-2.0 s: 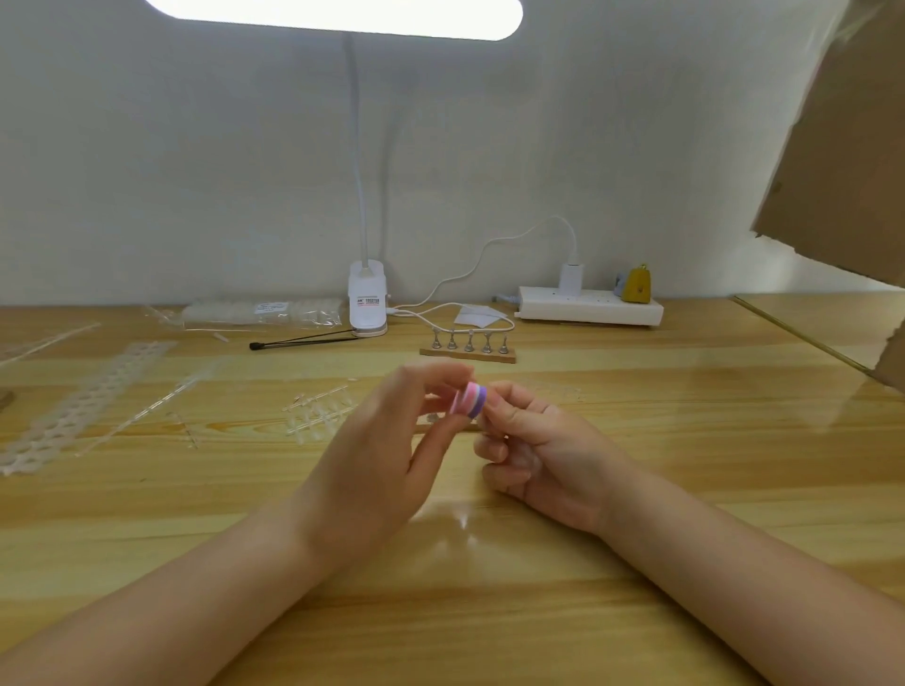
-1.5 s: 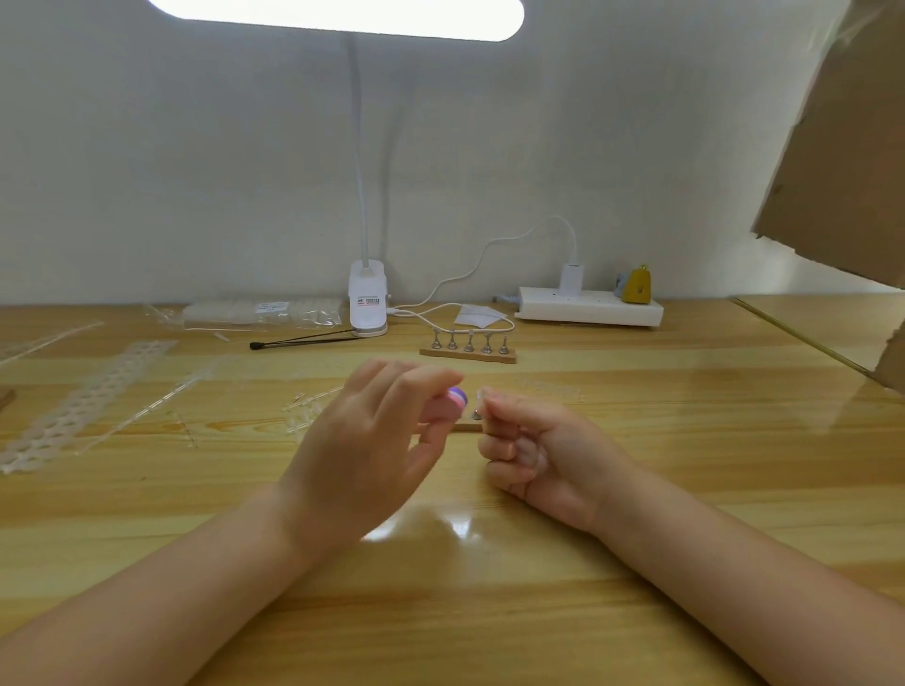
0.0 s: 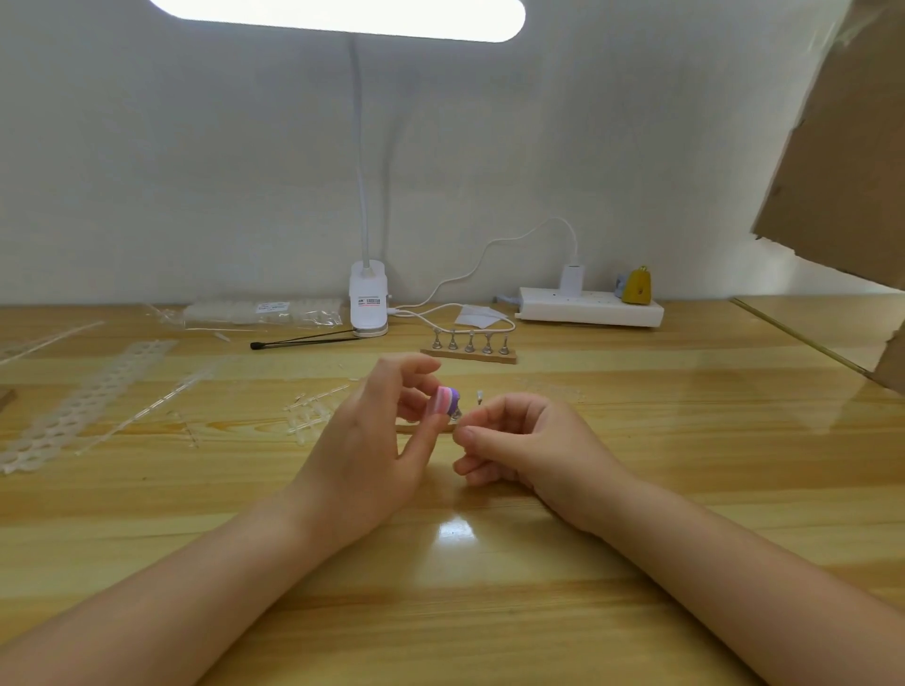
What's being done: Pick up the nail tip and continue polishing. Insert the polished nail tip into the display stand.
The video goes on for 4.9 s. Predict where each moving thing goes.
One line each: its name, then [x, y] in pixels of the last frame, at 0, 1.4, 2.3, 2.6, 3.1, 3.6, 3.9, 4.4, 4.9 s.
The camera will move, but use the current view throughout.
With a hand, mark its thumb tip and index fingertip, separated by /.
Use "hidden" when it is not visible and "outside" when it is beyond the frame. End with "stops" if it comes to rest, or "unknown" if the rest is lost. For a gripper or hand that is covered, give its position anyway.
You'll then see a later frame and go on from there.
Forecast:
pink and purple nail buffer block: [444, 402] [447, 407] [448, 461] stops
clear artificial nail tip: [455, 426] [481, 398] [486, 414] [475, 422] [435, 398] [454, 409] [457, 414] [462, 418] [499, 381]
small metal nail tip holder: hidden hidden hidden hidden [499, 403] [475, 415] [465, 421] [466, 424] [500, 392]
left hand: [450, 406]/[439, 363] [456, 406]/[455, 378] [481, 446]/[476, 376] [477, 440]/[477, 420] [445, 405]/[434, 398] [460, 418]/[450, 402] [462, 420]/[453, 403] [466, 430]/[464, 410] [372, 364]/[368, 352]
right hand: [454, 440]/[455, 431] [481, 399]/[476, 419] [487, 396]/[484, 423] [474, 386]/[484, 430] [487, 402]/[489, 403] [475, 419]/[470, 408] [468, 428]/[457, 412] [475, 426]/[460, 424] [495, 391]/[495, 397]

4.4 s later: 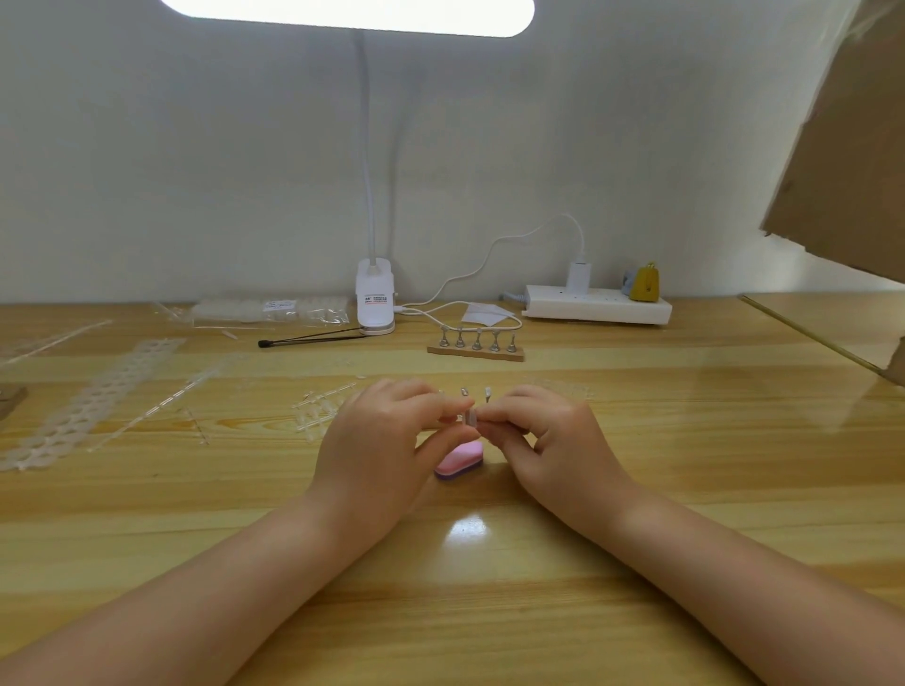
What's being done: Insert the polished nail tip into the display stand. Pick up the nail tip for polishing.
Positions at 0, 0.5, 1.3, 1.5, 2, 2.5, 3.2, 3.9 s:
clear artificial nail tip: [471, 416] [508, 378] [508, 396] hidden hidden hidden hidden hidden
clear artificial nail tip: hidden hidden hidden hidden [492, 392] [468, 404] [468, 413] [486, 396]
small metal nail tip holder: [475, 421] [509, 390] [505, 409] hidden hidden hidden hidden hidden
clear plastic sprue of nail tips: [322, 410] hidden hidden hidden [449, 427] [443, 439] [441, 444] [328, 418]
left hand: [475, 428]/[473, 408] [380, 361]/[376, 349] [357, 383]/[332, 410] [358, 335]/[339, 366] [476, 432]/[492, 400] [469, 405]/[458, 388] [465, 411]/[457, 419] [477, 425]/[463, 396]
right hand: [484, 423]/[469, 421] [504, 389]/[503, 394] [511, 408]/[531, 407] [475, 407]/[498, 435] [474, 400]/[455, 431] [465, 404]/[465, 431] [468, 418]/[469, 426] [481, 403]/[480, 406]

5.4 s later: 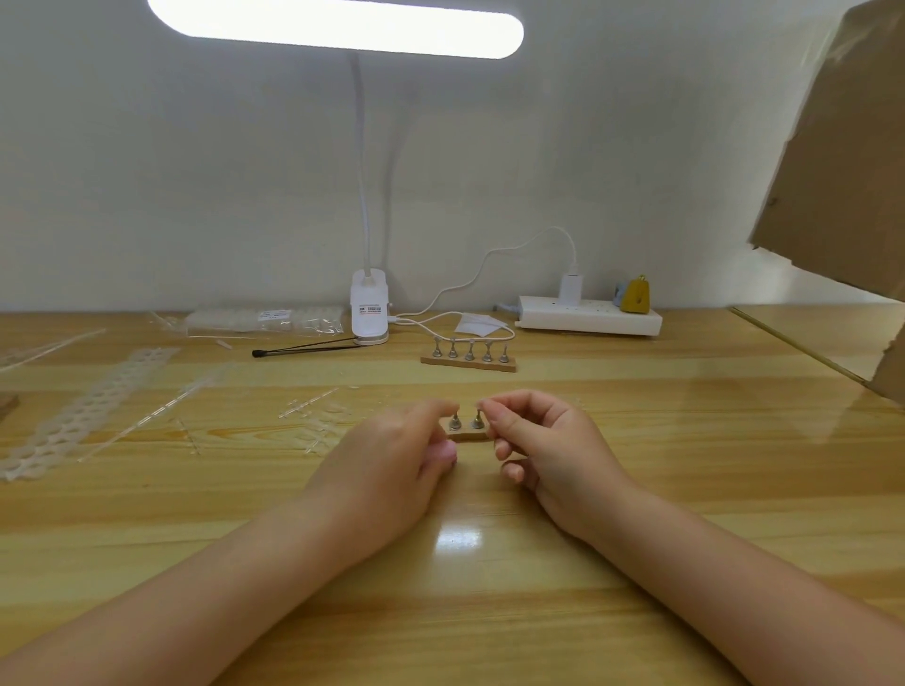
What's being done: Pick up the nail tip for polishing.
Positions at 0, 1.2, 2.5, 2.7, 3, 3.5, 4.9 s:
pink and purple nail buffer block: [441, 453] [446, 418] [448, 416] [458, 419] [471, 422] [445, 409] [467, 420]
left hand: [457, 436]/[463, 391] [450, 415]/[455, 386] [440, 408]/[459, 389] [459, 430]/[488, 413] [461, 426]/[476, 393] [441, 411]/[456, 377] [462, 421]/[474, 394]
right hand: [478, 413]/[474, 408] [476, 423]/[479, 424] [471, 431]/[483, 437] [472, 435]/[474, 433] [473, 425]/[478, 426] stops

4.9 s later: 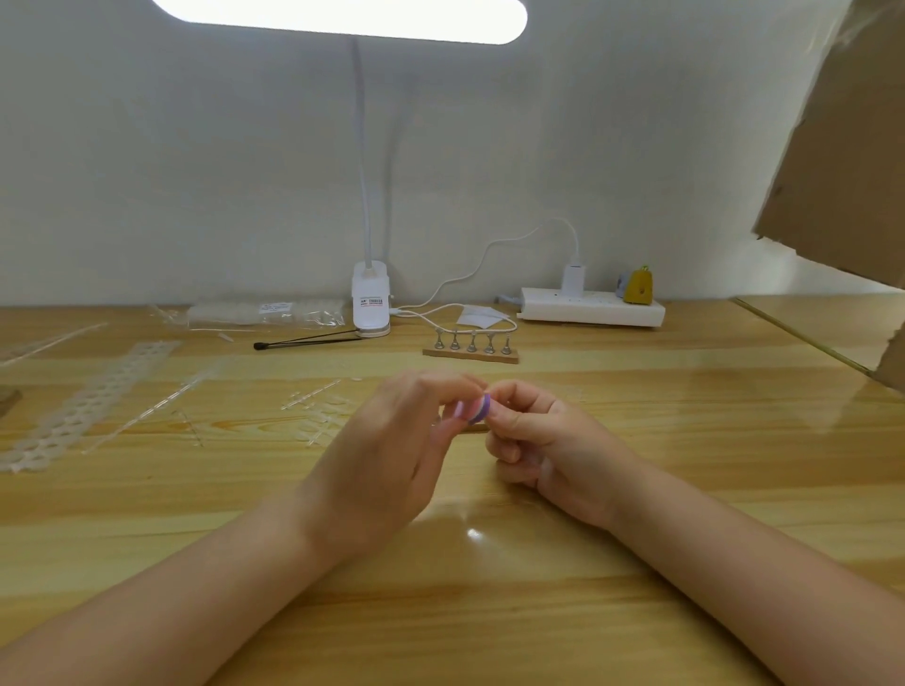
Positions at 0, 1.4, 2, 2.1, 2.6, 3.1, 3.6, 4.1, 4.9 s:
pink and purple nail buffer block: [471, 409] [448, 399] hidden hidden hidden [429, 389] [438, 402] [450, 401] [486, 414]
clear artificial nail tip: hidden [480, 399] [484, 396] [484, 396] [484, 396] [484, 396] [464, 416] [470, 410] [473, 407]
left hand: [465, 412]/[477, 385] [439, 402]/[455, 384] [453, 410]/[477, 399] [463, 410]/[488, 399] [461, 419]/[490, 407] [423, 397]/[431, 369] [438, 408]/[442, 375] [449, 406]/[452, 377] [468, 409]/[483, 396]
right hand: [479, 411]/[478, 413] [482, 418]/[484, 424] [486, 406]/[492, 423] [485, 408]/[491, 424] [474, 416]/[496, 425] [483, 398]/[487, 422] [465, 427]/[470, 415] [473, 417]/[464, 419] [476, 417]/[467, 419]

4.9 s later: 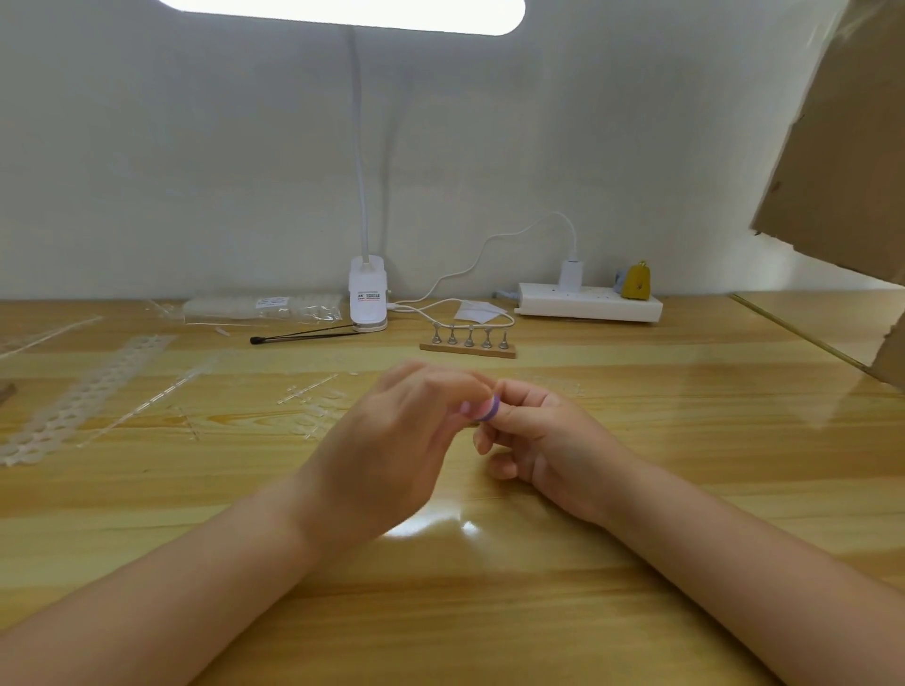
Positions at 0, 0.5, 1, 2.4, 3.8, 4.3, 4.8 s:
pink and purple nail buffer block: [482, 407] [437, 393] [496, 419] [473, 405] hidden [487, 408] [453, 414]
left hand: [465, 402]/[480, 389] [432, 388]/[448, 367] [475, 417]/[488, 397] [460, 407]/[475, 382] [441, 400]/[470, 374] [469, 406]/[487, 380] [457, 413]/[466, 380]
right hand: [473, 410]/[463, 412] [477, 401]/[471, 409] [469, 413]/[473, 417] [474, 404]/[469, 407] [476, 410]/[474, 416] [470, 419]/[469, 417] [480, 399]/[484, 403]

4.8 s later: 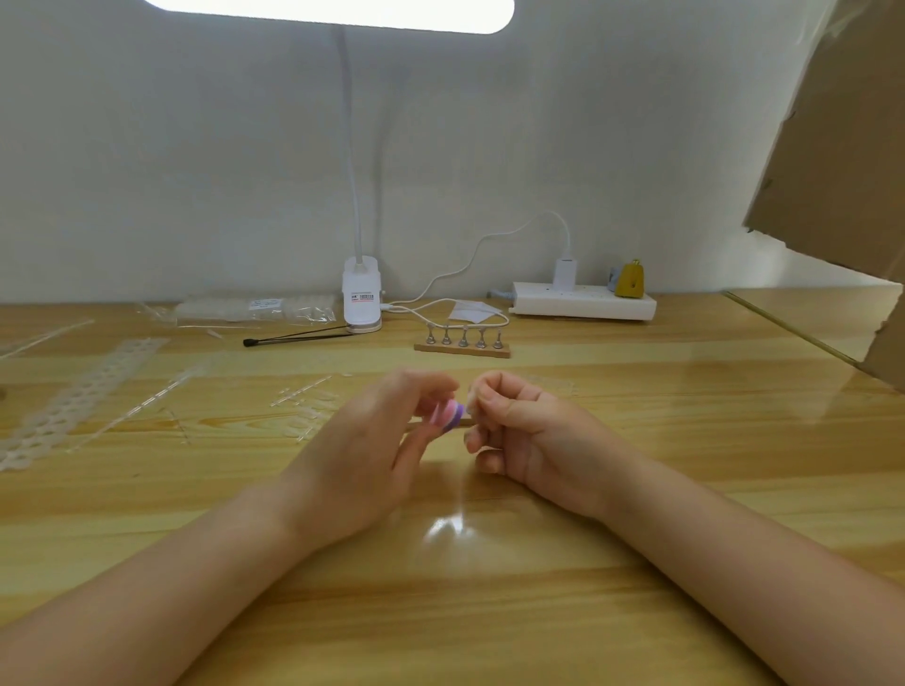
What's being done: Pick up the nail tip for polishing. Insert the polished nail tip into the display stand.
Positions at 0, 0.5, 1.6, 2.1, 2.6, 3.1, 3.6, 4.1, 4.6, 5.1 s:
pink and purple nail buffer block: [445, 414] [451, 390] [429, 450] stops
clear artificial nail tip: [471, 396] [473, 396] [437, 389] [389, 370] [404, 383] [412, 386] [444, 392] [451, 399] [457, 407] hidden
small metal nail tip holder: hidden hidden hidden [472, 403] [486, 392] [489, 397] [464, 398] [458, 405] [462, 410] hidden
left hand: [450, 414]/[459, 380] [454, 399]/[452, 359] [439, 404]/[441, 379] [387, 380]/[384, 358] [407, 385]/[403, 364] [413, 388]/[412, 365] [449, 399]/[451, 375] [450, 411]/[451, 383] [460, 418]/[468, 390] [458, 396]/[458, 418]
right hand: [473, 399]/[477, 404] [470, 399]/[469, 408] [460, 386]/[443, 416] [475, 412]/[483, 438] [480, 390]/[482, 402] [486, 391]/[490, 413] [465, 408]/[458, 403] [461, 409]/[452, 410] [469, 414]/[458, 416] [461, 406]/[459, 405]

